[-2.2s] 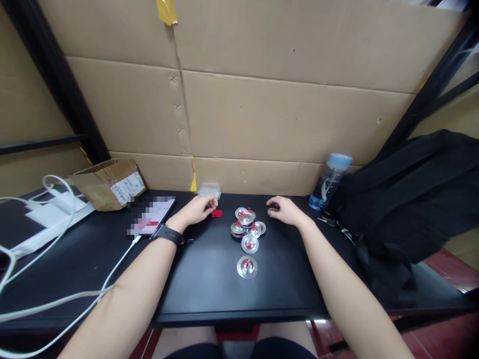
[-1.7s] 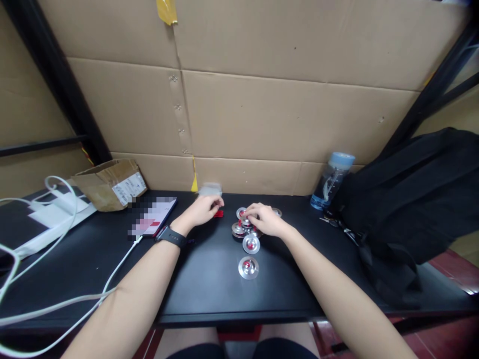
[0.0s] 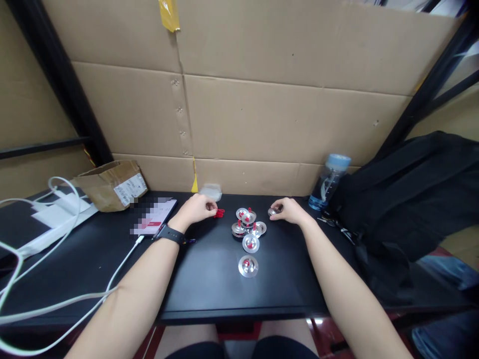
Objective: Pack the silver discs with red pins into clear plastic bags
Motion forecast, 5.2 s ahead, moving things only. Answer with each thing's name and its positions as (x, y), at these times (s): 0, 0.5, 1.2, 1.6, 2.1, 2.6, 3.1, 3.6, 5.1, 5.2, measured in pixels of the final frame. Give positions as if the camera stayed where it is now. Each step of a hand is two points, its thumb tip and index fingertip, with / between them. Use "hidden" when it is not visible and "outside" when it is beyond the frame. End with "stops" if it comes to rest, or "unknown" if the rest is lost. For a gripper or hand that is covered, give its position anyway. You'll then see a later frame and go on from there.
silver disc: hidden hidden hidden hidden (250, 215) (250, 215) (250, 215) (248, 217) (271, 202) (273, 203)
silver disc: (249, 216) (249, 216) (244, 214) (246, 215) (272, 208) (272, 212) (273, 213) hidden hidden hidden
left hand: (215, 211)/(216, 213) (213, 212)/(215, 214) (237, 212)/(241, 215) (244, 216)/(243, 217) (220, 209)/(217, 210) (218, 212)/(218, 212) (239, 223)/(242, 223) (233, 218)/(244, 214) (222, 204)/(222, 204) (220, 206)/(221, 206)
right hand: (271, 219)/(271, 209) (271, 218)/(270, 212) (251, 214)/(246, 215) (248, 214)/(244, 217) (275, 204)/(270, 200) (274, 209)/(271, 208) (272, 211)/(272, 209) (254, 214)/(246, 214) (267, 209)/(266, 199) (271, 210)/(270, 203)

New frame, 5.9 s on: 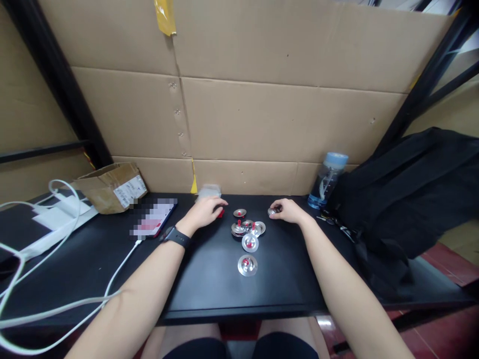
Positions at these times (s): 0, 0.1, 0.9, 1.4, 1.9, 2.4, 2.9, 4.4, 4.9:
silver disc: (248, 224) (248, 224) (248, 224) (248, 224) (248, 224) (248, 224) (248, 224) (242, 204) (242, 207)
silver disc: (239, 212) (239, 212) (236, 205) (244, 207) (271, 207) (272, 211) hidden hidden hidden
left hand: (222, 208)/(228, 206) (228, 211)/(238, 209) (238, 206)/(238, 209) (243, 210)/(247, 209) (214, 208)/(218, 208) (216, 212)/(220, 212) (229, 215)/(234, 213) (240, 207)/(243, 207) (238, 207)/(240, 209)
right hand: (271, 216)/(270, 209) (269, 213)/(269, 207) (246, 217)/(243, 200) (242, 219)/(243, 201) (266, 209)/(269, 204) (269, 217)/(268, 210) (266, 215)/(265, 205) (246, 208)/(248, 202) (242, 219)/(242, 199)

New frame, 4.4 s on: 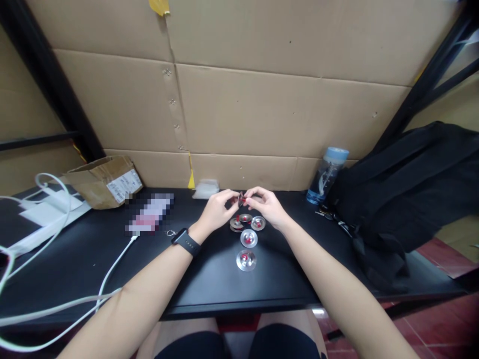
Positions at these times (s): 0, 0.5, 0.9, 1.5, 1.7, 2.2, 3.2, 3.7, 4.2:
silver disc: (245, 218) (245, 218) (245, 218) (245, 218) (245, 218) (245, 218) (244, 214) (243, 215) (272, 203)
silver disc: (241, 199) (241, 202) (263, 195) (271, 205) (271, 206) hidden hidden hidden hidden
red pin: (245, 200) (241, 201) (222, 195) (219, 207) (218, 207) hidden hidden hidden hidden
left hand: (239, 202)/(242, 202) (237, 202)/(238, 204) (218, 200)/(219, 198) (217, 208)/(217, 208) (215, 209)/(216, 208) (224, 213)/(227, 209) (242, 211)/(242, 213) (241, 214)/(241, 215) (215, 199)/(214, 201)
right hand: (245, 204)/(247, 198) (241, 214)/(241, 194) (260, 203)/(260, 191) (272, 208)/(271, 202) (271, 210)/(270, 203) (263, 212)/(261, 203) (244, 212)/(242, 215) (244, 214)/(242, 215) (273, 198)/(269, 195)

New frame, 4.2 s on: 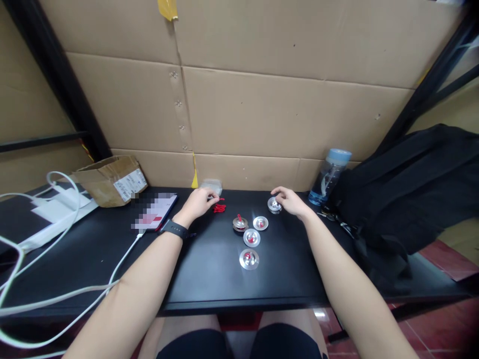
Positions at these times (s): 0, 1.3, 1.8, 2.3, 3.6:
silver disc: (240, 222) (240, 222) (241, 221) (243, 211) (253, 198)
red pin: (239, 217) (239, 217) hidden hidden (242, 202)
left hand: (218, 199)/(217, 201) (237, 210)/(238, 209) (240, 216)/(239, 218) (244, 207)/(244, 209) (235, 204)/(237, 204)
right hand: (276, 199)/(271, 195) (276, 201)/(272, 203) (267, 202)/(263, 202) (242, 219)/(245, 210) (246, 205)/(250, 194)

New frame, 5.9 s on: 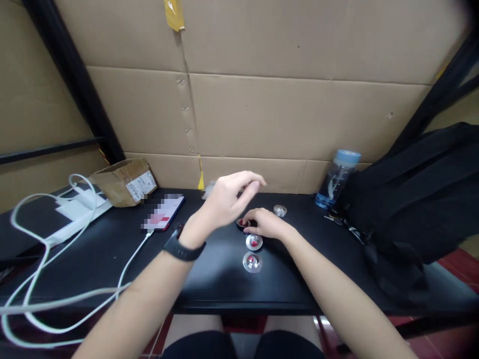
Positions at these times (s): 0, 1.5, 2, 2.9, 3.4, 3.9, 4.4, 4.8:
silver disc: (264, 227) (264, 227) (264, 227) (264, 225) (253, 223) (252, 216) (269, 202) (280, 208)
silver disc: (243, 223) (281, 206) (279, 210) hidden hidden hidden hidden hidden
red pin: hidden (264, 228) (264, 228) (265, 226) (256, 223) (252, 221) (229, 201) (223, 210)
left hand: (256, 192)/(264, 194) (225, 201)/(225, 204) (225, 204)/(225, 207) (230, 198)/(229, 201) (251, 219)/(253, 222) (250, 215)/(250, 217) (226, 201)/(227, 202) (216, 212)/(221, 212)
right hand: (245, 230)/(242, 226) (283, 200)/(280, 197) (282, 204)/(280, 202) (272, 229)/(265, 227) (261, 225)/(255, 224) (253, 216)/(251, 219) (272, 201)/(269, 196) (285, 205)/(280, 201)

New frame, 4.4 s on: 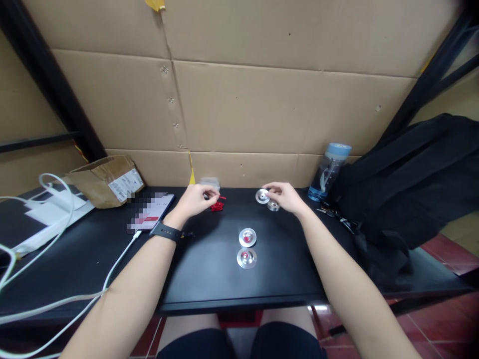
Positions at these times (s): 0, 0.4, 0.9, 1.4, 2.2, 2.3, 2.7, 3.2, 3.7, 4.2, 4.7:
silver disc with red pin: (247, 257) (247, 257) (247, 257) (247, 257) (247, 257) (247, 257) (247, 257) (247, 257) (247, 257) (248, 259) (247, 231)
silver disc: (247, 237) (247, 237) (247, 237) (247, 237) (246, 208) (244, 206) (241, 200) (273, 200) (272, 205) stops
silver disc: (263, 196) (274, 203) (273, 204) (273, 204) hidden hidden hidden hidden hidden hidden hidden
red pin: (222, 197) (216, 207) hidden hidden hidden hidden hidden hidden hidden hidden hidden
red pin: (247, 239) (247, 239) (247, 239) (247, 239) (250, 207) (249, 206) (244, 202) (219, 208) hidden hidden hidden
left hand: (218, 198)/(219, 199) (208, 210)/(213, 210) (213, 212)/(217, 213) (215, 211)/(218, 212) (245, 208)/(247, 210) (244, 206)/(246, 205) (240, 202)/(240, 202) (219, 212)/(218, 211) (219, 210)/(218, 208) (254, 266)/(258, 259) (249, 228)/(250, 228)
right hand: (265, 196)/(262, 191) (278, 199)/(273, 196) (275, 200)/(273, 200) (273, 202)/(271, 201) (250, 215)/(245, 198) (245, 215)/(242, 200) (239, 209)/(238, 195) (270, 203)/(270, 198) (273, 209)/(271, 203) stops

